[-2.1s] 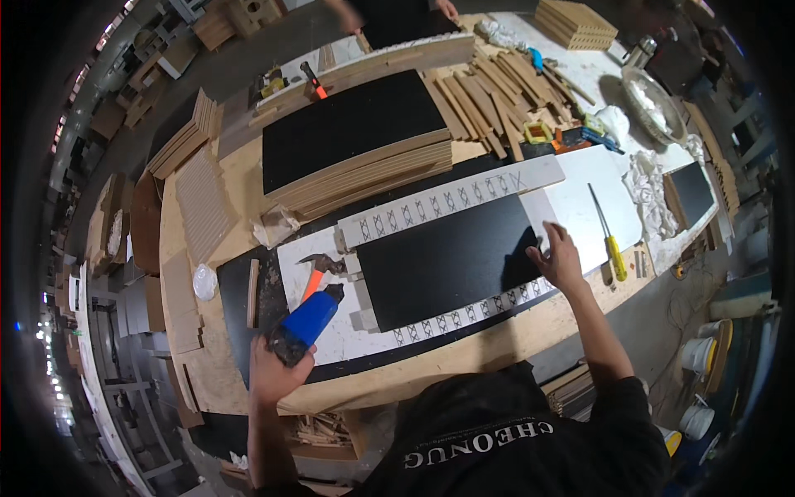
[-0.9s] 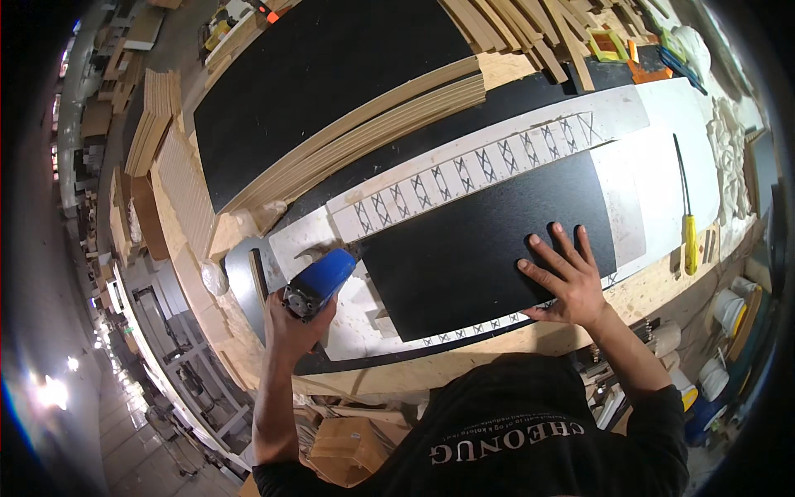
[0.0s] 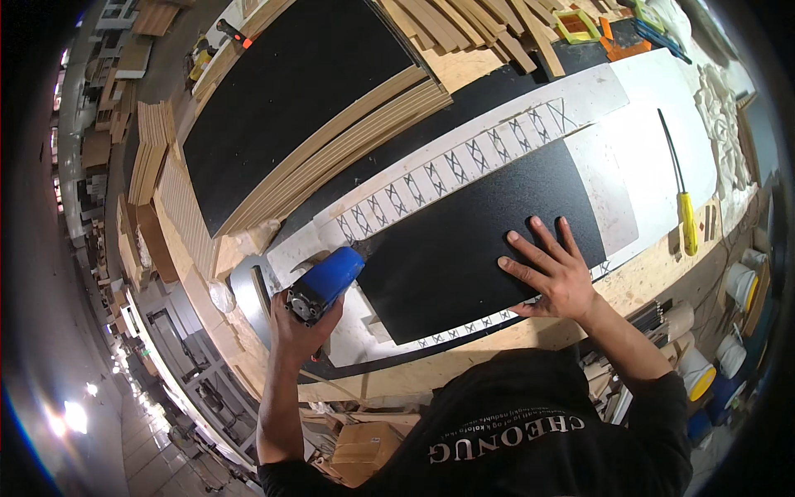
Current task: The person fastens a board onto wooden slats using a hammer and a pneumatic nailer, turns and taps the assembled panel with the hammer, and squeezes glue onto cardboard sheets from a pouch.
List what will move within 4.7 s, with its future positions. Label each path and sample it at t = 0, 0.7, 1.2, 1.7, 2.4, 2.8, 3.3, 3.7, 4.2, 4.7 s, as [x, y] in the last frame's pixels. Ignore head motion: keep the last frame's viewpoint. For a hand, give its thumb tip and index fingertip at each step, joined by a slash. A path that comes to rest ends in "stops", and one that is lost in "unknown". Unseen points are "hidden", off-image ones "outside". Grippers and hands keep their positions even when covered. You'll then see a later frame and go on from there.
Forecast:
blue pneumatic nailer: [325, 281] [344, 270] [355, 261] [371, 251] [399, 230] [407, 222] [425, 208] [441, 197] [459, 187] [481, 175]
black board with wooden slats: [472, 246] [477, 244] [480, 242] [481, 241] [481, 239] [483, 236] [483, 233] stops
left hand: [339, 301]/[311, 287] [354, 293]/[322, 266] [363, 285]/[324, 264] [384, 275]/[358, 251] [411, 256]/[394, 240] [415, 246]/[398, 234] [432, 236]/[412, 224] [449, 226]/[424, 214] [470, 214]/[445, 204] [489, 200]/[465, 188]

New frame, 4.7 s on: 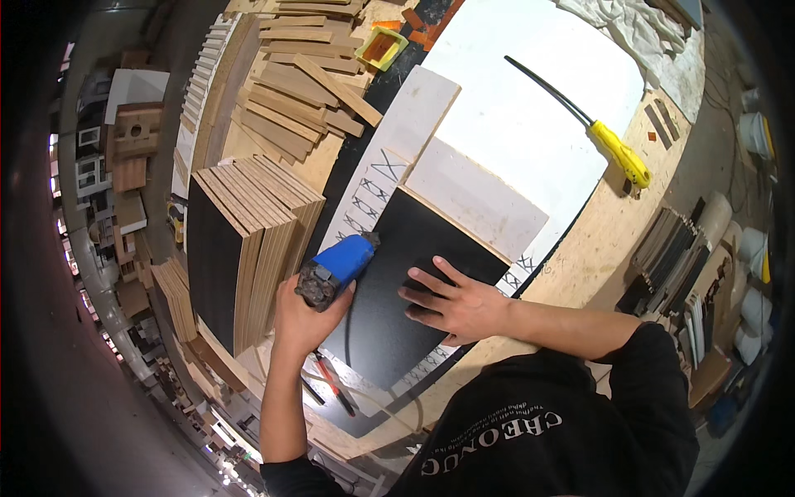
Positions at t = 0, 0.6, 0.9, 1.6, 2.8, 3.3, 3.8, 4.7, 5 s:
blue pneumatic nailer: [337, 267] [340, 245] [338, 235] [309, 370] [451, 435] [393, 463] [375, 419] [359, 409] [358, 407]
black board with wooden slats: [407, 278] [405, 277] [403, 277] [399, 270] [399, 270] [399, 270] [395, 272] [395, 243] [394, 244]
left hand: [347, 284]/[333, 281] [355, 266]/[339, 261] [357, 259]/[343, 245] [344, 431]/[330, 373] [364, 437]/[356, 400] [405, 463]/[402, 457] [387, 426]/[380, 420] [369, 413]/[368, 413] [369, 412]/[367, 410]
right hand: [447, 342]/[415, 313] [447, 342]/[414, 313] [448, 343]/[413, 313] [357, 445]/[336, 386] [470, 466]/[475, 454] [424, 413]/[412, 405] [395, 368]/[382, 367] [489, 219]/[485, 195] [488, 221]/[487, 203]

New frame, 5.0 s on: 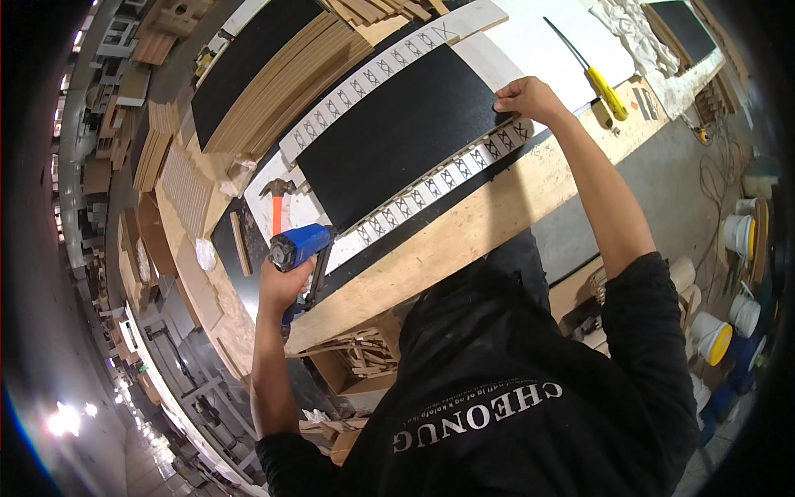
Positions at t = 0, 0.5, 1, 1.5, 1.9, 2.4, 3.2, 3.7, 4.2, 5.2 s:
blue pneumatic nailer: [302, 248] [301, 248] [311, 239] [320, 228] [325, 222] [335, 214] [348, 200] [363, 186] [376, 172] [413, 145]
black board with wooden slats: [397, 134] [393, 133] [390, 130] [388, 127] [389, 126] [389, 127] [391, 125] [392, 121] [396, 118] [400, 115]
left hand: [311, 259]/[308, 260] [310, 260]/[306, 263] [322, 251]/[315, 256] [332, 242]/[323, 247] [338, 237]/[328, 241] [347, 230]/[336, 234] [361, 215]/[348, 219] [374, 203]/[361, 204] [388, 189]/[373, 193] [421, 161]/[404, 165]
right hand: [498, 107]/[500, 100] [496, 108]/[498, 101] [495, 107]/[497, 101] [493, 109]/[496, 101] [493, 108]/[497, 103] [492, 110]/[495, 104] [489, 110]/[493, 105] [491, 111]/[495, 106] [490, 110]/[494, 108] [483, 111]/[490, 105]

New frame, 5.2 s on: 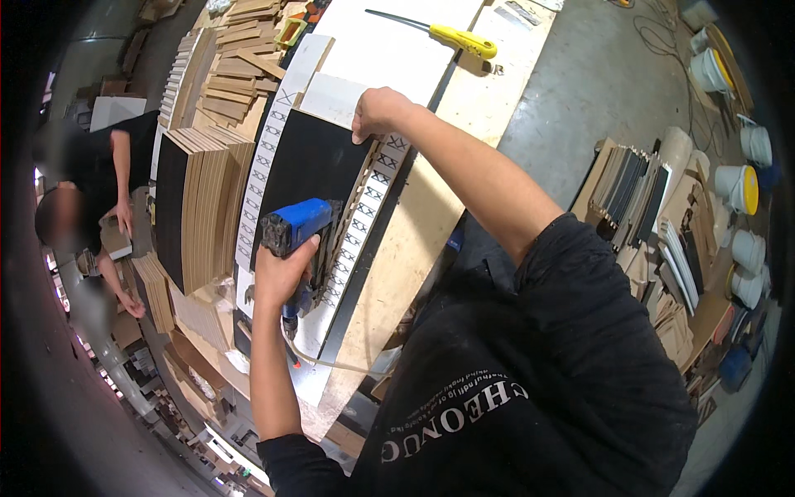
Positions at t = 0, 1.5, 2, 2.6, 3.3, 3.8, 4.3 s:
blue pneumatic nailer: [302, 227] [314, 179] [317, 165] [282, 226] hidden hidden hidden
black board with wooden slats: [308, 181] [304, 205] [305, 205] [305, 194] [307, 196] [305, 191] [310, 172]
left hand: [313, 238]/[306, 245] [329, 189]/[319, 200] [335, 175]/[323, 187] [298, 235]/[282, 213] [300, 310]/[292, 311] [316, 291]/[295, 296] [322, 276]/[327, 283]

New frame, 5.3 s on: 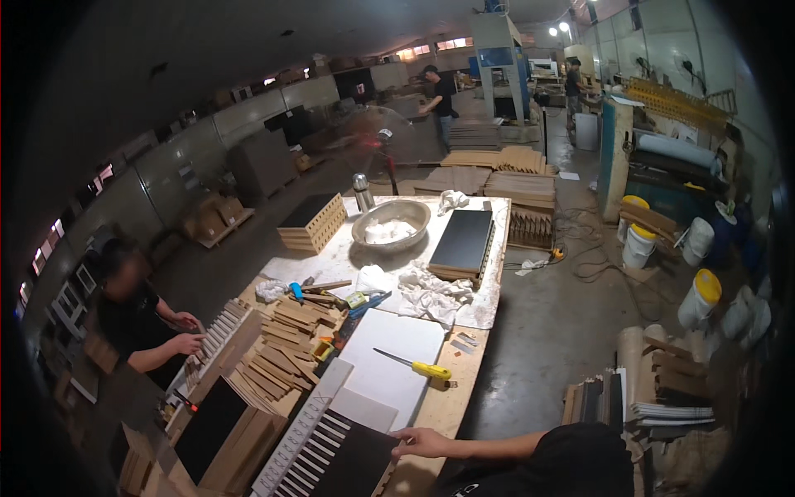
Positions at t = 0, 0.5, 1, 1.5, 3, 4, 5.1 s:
black board with wooden slats: [352, 472] [338, 473] [332, 471] [323, 489] [341, 466] [364, 460] [360, 431]
right hand: [397, 449]/[395, 433] [351, 432]/[349, 416] [346, 428]/[342, 413] [348, 427]/[347, 414] [375, 415]/[377, 409] [414, 410]/[416, 400] [352, 400]/[349, 383]

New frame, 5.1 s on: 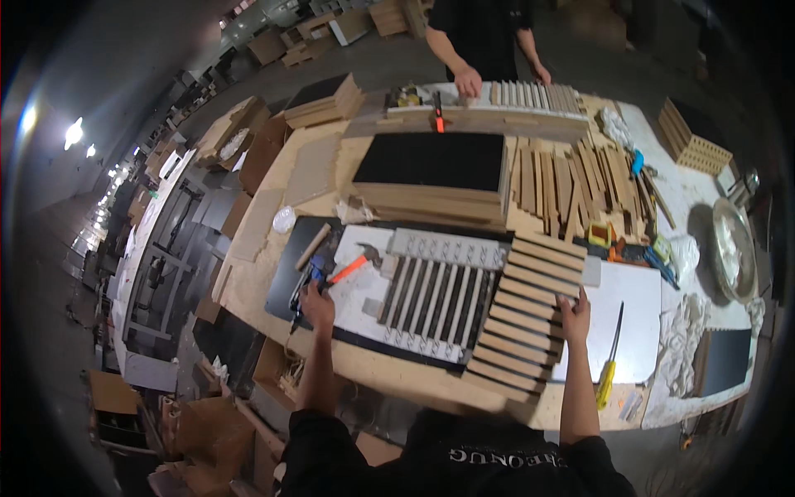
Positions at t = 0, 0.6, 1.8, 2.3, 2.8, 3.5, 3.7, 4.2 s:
claw hammer with orange handle: [349, 268] [361, 268] [465, 287] [464, 285] [447, 287] hidden hidden hidden
left hand: [325, 292]/[317, 282] [356, 275]/[356, 271] [468, 267]/[473, 272] [466, 264]/[473, 270] [442, 261]/[448, 257] [535, 259]/[530, 257] [541, 261]/[536, 259] [544, 260]/[539, 259]
right hand: [562, 300]/[580, 286] [573, 299]/[589, 281] [560, 289]/[579, 272] [560, 290]/[577, 274] [555, 295]/[564, 287] [557, 264]/[560, 259] [557, 261]/[560, 259] [554, 260]/[554, 252]

